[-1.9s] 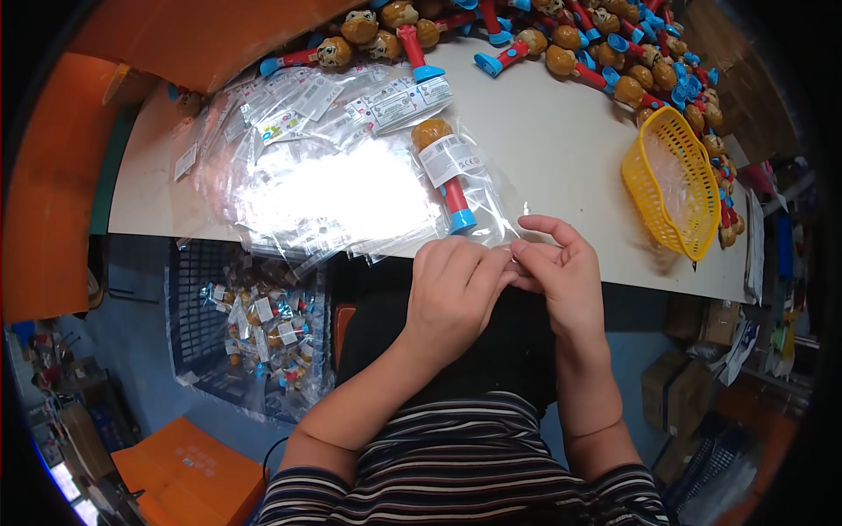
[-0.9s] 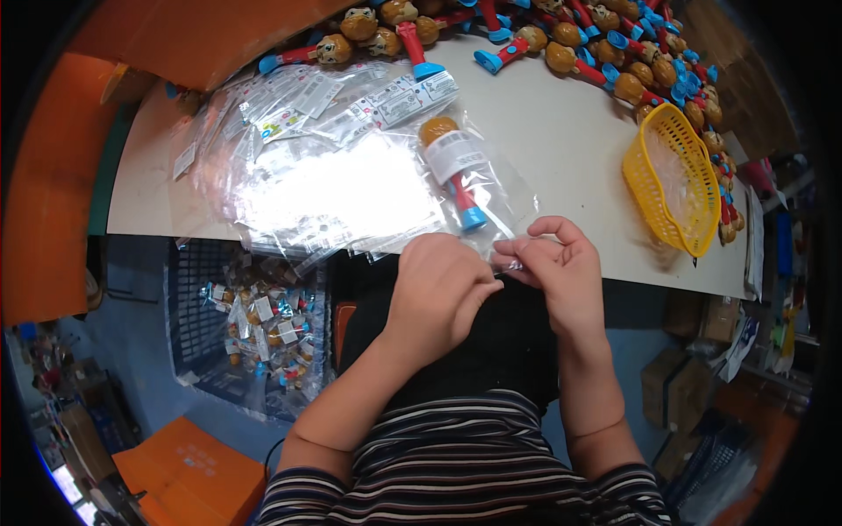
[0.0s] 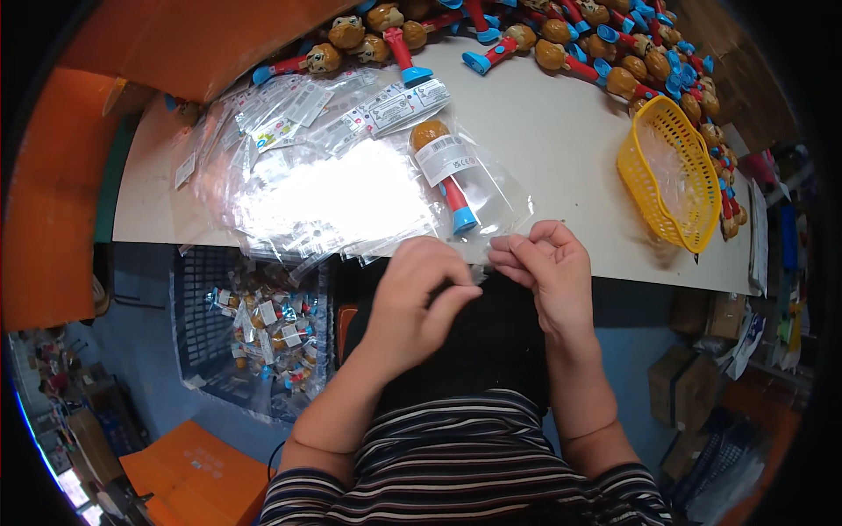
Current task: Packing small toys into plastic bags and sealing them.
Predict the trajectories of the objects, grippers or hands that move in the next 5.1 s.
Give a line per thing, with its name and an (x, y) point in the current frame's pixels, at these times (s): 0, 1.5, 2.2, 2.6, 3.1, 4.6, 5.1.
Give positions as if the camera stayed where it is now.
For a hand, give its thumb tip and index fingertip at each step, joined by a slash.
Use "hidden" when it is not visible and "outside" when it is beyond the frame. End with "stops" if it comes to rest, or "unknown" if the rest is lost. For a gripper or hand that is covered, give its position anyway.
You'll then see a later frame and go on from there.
monkey toy in clear plastic bag: (446, 171) (457, 185) (447, 166) (445, 165) (447, 167) (465, 182) (475, 180)
left hand: (463, 287)/(455, 281) (491, 176)/(502, 150) (427, 266)/(414, 258) (448, 258)/(442, 232) (390, 269)/(384, 241) (439, 248)/(427, 258) (455, 240)/(441, 256)
right hand: (518, 235)/(529, 232) (527, 252)/(533, 231) (536, 243)/(538, 210) (581, 215)/(574, 203) (718, 168)/(721, 156) (512, 248)/(517, 253) (518, 237)/(518, 242)

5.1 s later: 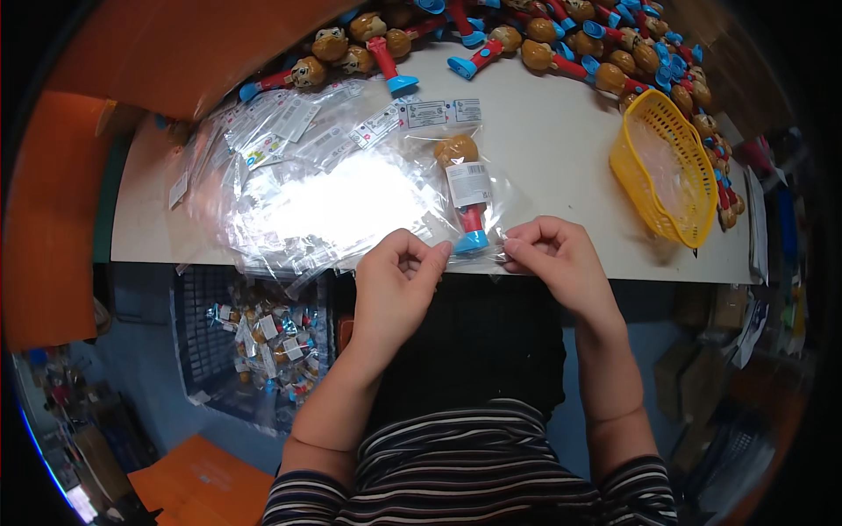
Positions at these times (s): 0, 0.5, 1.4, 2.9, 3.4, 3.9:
clear plastic bag with label: hidden hidden hidden (468, 175) (421, 176) (385, 175)
left hand: (448, 249)/(435, 266) (445, 219)/(418, 196) (461, 228)/(430, 198) (479, 297)/(474, 257) (465, 257)/(451, 222) (408, 235)/(407, 223)
right hand: (512, 243)/(512, 249) (509, 243)/(510, 226) (517, 238)/(516, 228) (507, 247)/(523, 230) (457, 212)/(471, 210) (424, 221)/(439, 214)

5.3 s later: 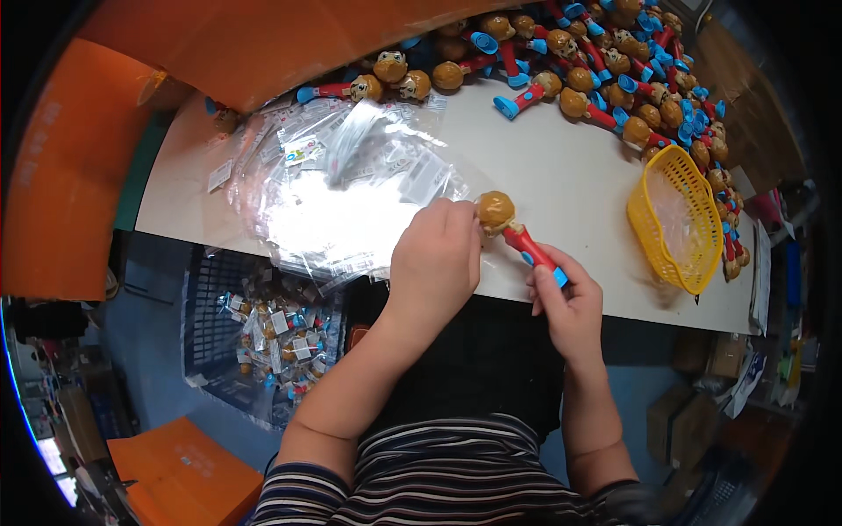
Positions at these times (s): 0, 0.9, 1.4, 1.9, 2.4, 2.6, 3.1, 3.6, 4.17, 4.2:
red and blue monkey toy: (518, 237) (494, 245) (473, 217) (495, 208) (484, 228) (483, 239) (472, 246) (457, 222) (456, 206) (457, 206)
clear plastic bag with label: (424, 181) (459, 207) (466, 209) (493, 202) (482, 225) (477, 236) (468, 241) (453, 219) (457, 203) (458, 203)
left hand: (473, 226)/(470, 219) (500, 274)/(499, 261) (511, 290)/(514, 276) (495, 290)/(498, 277) (452, 203)/(414, 181) (451, 169)/(433, 165) (410, 192)/(457, 172) (389, 181)/(443, 174) (460, 292)/(462, 277) (473, 298)/(476, 285)
right hand: (532, 276)/(528, 252) (525, 293)/(530, 266) (511, 273)/(521, 244) (494, 273)/(513, 250) (495, 282)/(516, 265) (495, 296)/(516, 276) (492, 286)/(513, 261) (481, 286)/(497, 250) (507, 289)/(517, 252) (508, 287)/(516, 252)

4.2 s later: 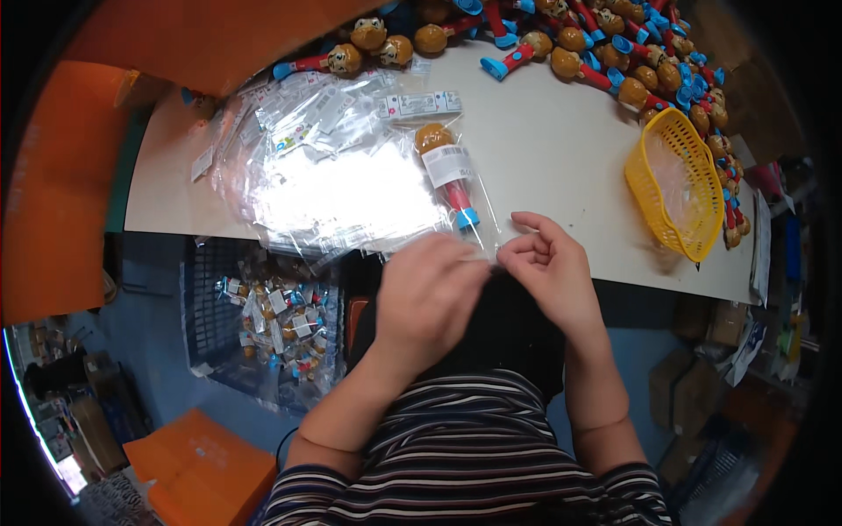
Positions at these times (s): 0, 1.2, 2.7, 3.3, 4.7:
red and blue monkey toy: (447, 174) (450, 174) (451, 169) (459, 170) (460, 189)
clear plastic bag with label: (449, 171) (451, 170) (454, 164) (462, 167) (459, 185)
left hand: (469, 268)/(471, 255) (489, 272)/(488, 255) (670, 159)/(666, 158) (416, 254)/(448, 220) (452, 250)/(427, 217)
right hand: (504, 255)/(511, 218) (503, 245)/(509, 231) (494, 238)/(505, 206) (524, 263)/(528, 234) (504, 247)/(511, 239)

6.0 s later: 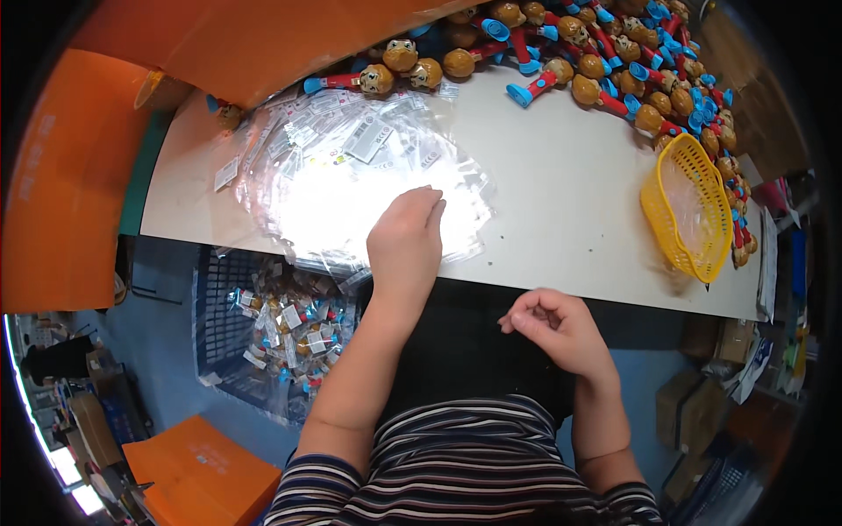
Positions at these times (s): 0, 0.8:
clear plastic bag with label: (382, 151) (429, 154)
left hand: (441, 205)/(434, 192) (459, 230)/(464, 217)
right hand: (516, 315)/(510, 313) (494, 196)/(476, 211)

